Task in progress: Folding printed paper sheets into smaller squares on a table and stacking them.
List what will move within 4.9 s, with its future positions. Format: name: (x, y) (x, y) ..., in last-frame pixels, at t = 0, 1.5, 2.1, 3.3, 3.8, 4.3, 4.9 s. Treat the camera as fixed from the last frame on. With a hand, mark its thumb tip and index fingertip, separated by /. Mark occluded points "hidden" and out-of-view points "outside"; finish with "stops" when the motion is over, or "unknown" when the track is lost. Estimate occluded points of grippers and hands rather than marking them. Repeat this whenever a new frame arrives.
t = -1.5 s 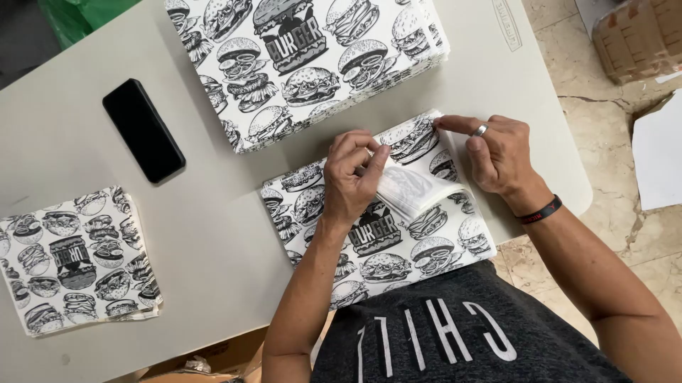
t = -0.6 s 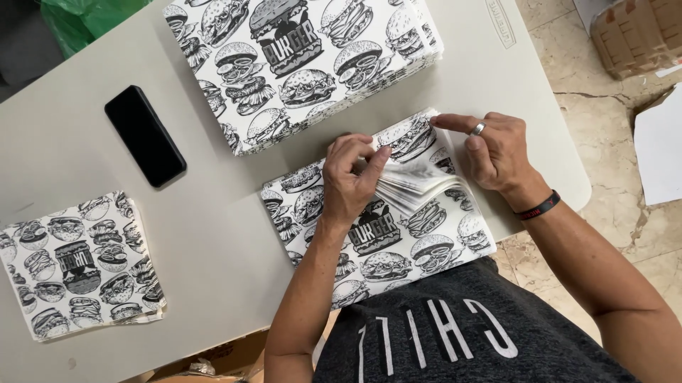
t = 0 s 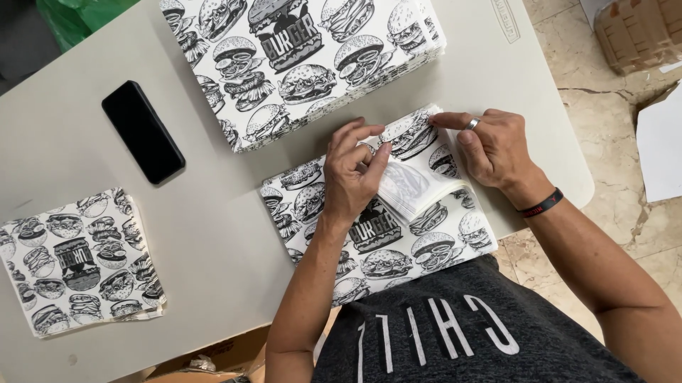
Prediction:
left hand: (389, 143)/(373, 173) (391, 149)/(372, 174) (395, 154)/(389, 136) (397, 160)/(398, 159) (397, 161)/(398, 161) (394, 158)/(397, 154) (359, 151)/(379, 168)
right hand: (466, 131)/(434, 117) (471, 128)/(440, 106) (429, 150)/(431, 152) (436, 159)/(425, 144) (425, 167)/(418, 155) (438, 163)/(428, 163) (458, 142)/(435, 129)

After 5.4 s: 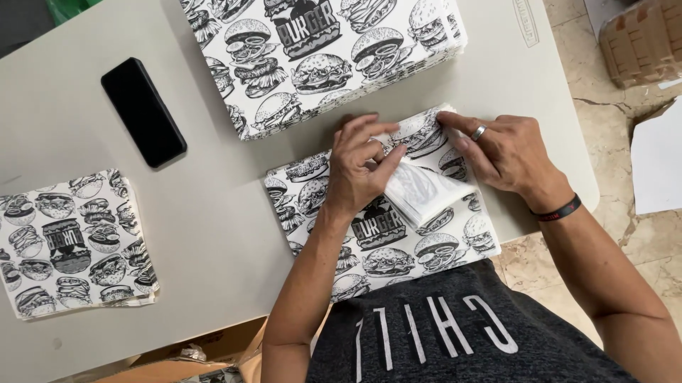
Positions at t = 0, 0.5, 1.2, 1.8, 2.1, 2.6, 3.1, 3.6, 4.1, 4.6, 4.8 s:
left hand: (405, 146)/(381, 168) (405, 151)/(395, 133) (391, 142)/(388, 169) (405, 151)/(396, 132) (406, 150)/(387, 166) (408, 149)/(385, 168) (403, 146)/(388, 165) (409, 149)/(390, 161) (407, 156)/(402, 147) (396, 146)/(384, 170) (398, 145)/(386, 172)
right hand: (459, 137)/(438, 115) (439, 153)/(440, 142) (466, 134)/(440, 115) (477, 156)/(436, 118) (491, 135)/(455, 101) (465, 149)/(437, 119) (486, 133)/(450, 104) (481, 141)/(448, 109) (444, 159)/(444, 160) (462, 133)/(447, 115) (458, 133)/(440, 113)

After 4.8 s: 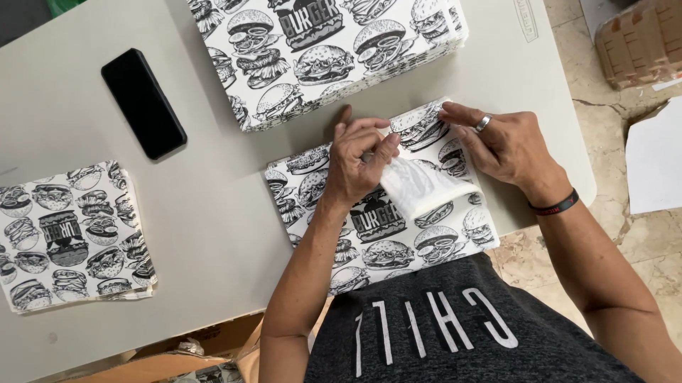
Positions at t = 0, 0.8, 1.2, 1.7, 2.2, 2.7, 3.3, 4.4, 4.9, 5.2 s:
left hand: (399, 138)/(387, 165) (402, 139)/(388, 157) (408, 139)/(385, 159) (401, 137)/(387, 150) (406, 140)/(384, 163) (407, 140)/(383, 162) (408, 140)/(385, 160) (392, 140)/(406, 117) (388, 153)/(405, 143) (405, 145)/(388, 161)
right hand: (458, 126)/(441, 106) (495, 121)/(460, 91) (466, 133)/(440, 104) (499, 114)/(461, 89) (480, 115)/(450, 94) (466, 142)/(438, 115) (442, 144)/(449, 147) (443, 155)/(435, 135) (445, 168)/(425, 158) (463, 145)/(440, 123)

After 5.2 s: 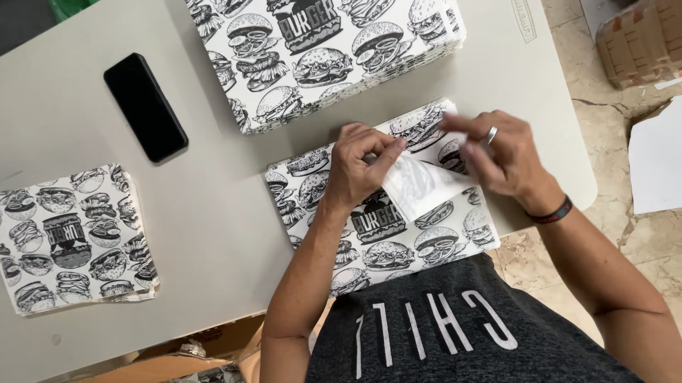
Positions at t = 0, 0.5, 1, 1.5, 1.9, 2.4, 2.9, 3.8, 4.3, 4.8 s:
bunch of burger-print paper sheets: (380, 209) (381, 210) (381, 209) (381, 209) (381, 208) (379, 206) (381, 210) (382, 193) (346, 13) (308, 16)
left hand: (403, 145)/(387, 162) (406, 148)/(396, 166) (416, 152)/(400, 154) (416, 150)/(401, 153) (403, 149)/(409, 137) (398, 161)/(405, 150) (298, 235)/(289, 208) (294, 225)/(295, 196) (229, 54)/(216, 25) (214, 44)/(205, 20)
right hand: (461, 145)/(439, 123) (455, 120)/(438, 101) (457, 119)/(444, 98) (458, 119)/(443, 98) (482, 165)/(442, 132) (458, 169)/(441, 154) (467, 191)/(458, 179) (516, 152)/(510, 138) outside outside

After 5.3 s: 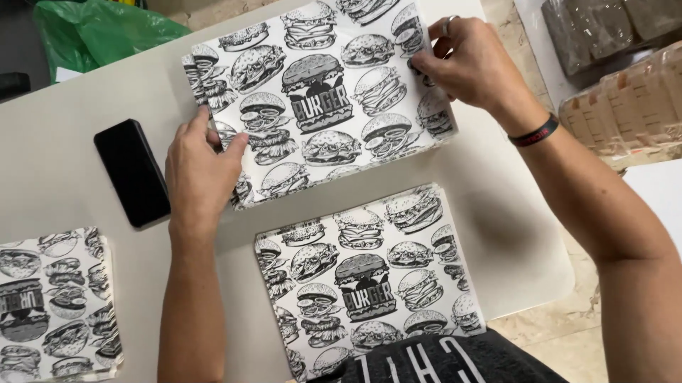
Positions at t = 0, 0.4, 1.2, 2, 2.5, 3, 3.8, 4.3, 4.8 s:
bunch of burger-print paper sheets: (318, 98) (327, 97) (335, 81) (321, 93) (328, 102) stops
left hand: (244, 133)/(201, 104) (284, 205)/(230, 135) (275, 205)/(233, 138) (282, 208)/(228, 147) (170, 183)/(100, 178) (194, 185)/(142, 171) (276, 265)/(258, 240) (282, 255)/(262, 237) (373, 238)/(366, 214)
right hand: (419, 56)/(419, 64) (425, 60)/(431, 44) outside unknown

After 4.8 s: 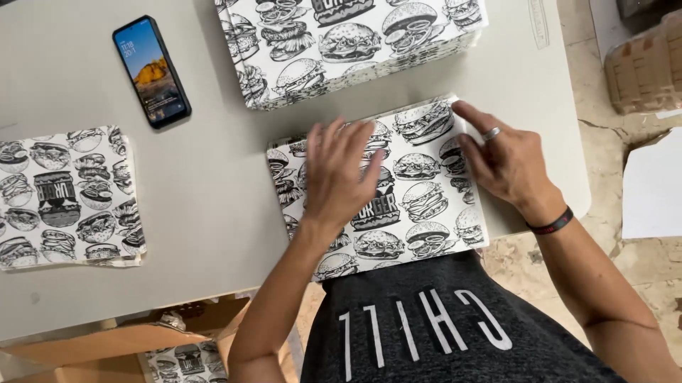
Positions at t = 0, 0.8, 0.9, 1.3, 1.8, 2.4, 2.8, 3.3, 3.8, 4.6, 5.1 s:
left hand: (380, 152)/(375, 124) (416, 128)/(413, 100) (410, 129)/(406, 103) (414, 123)/(402, 146) (406, 126)/(404, 138) (415, 129)/(411, 115) (397, 119)/(400, 153) (415, 129)/(410, 124) (394, 158)/(417, 134) (385, 123)/(410, 132) (410, 120)/(401, 142)
right hand: (466, 137)/(457, 106) (453, 145)/(439, 111) (482, 137)/(470, 93) (461, 143)/(442, 105) (487, 136)/(461, 93) (503, 138)/(473, 95) (476, 133)/(454, 99) (465, 126)/(472, 84) (452, 131)/(451, 135) (472, 142)/(448, 136) (467, 147)/(439, 114)

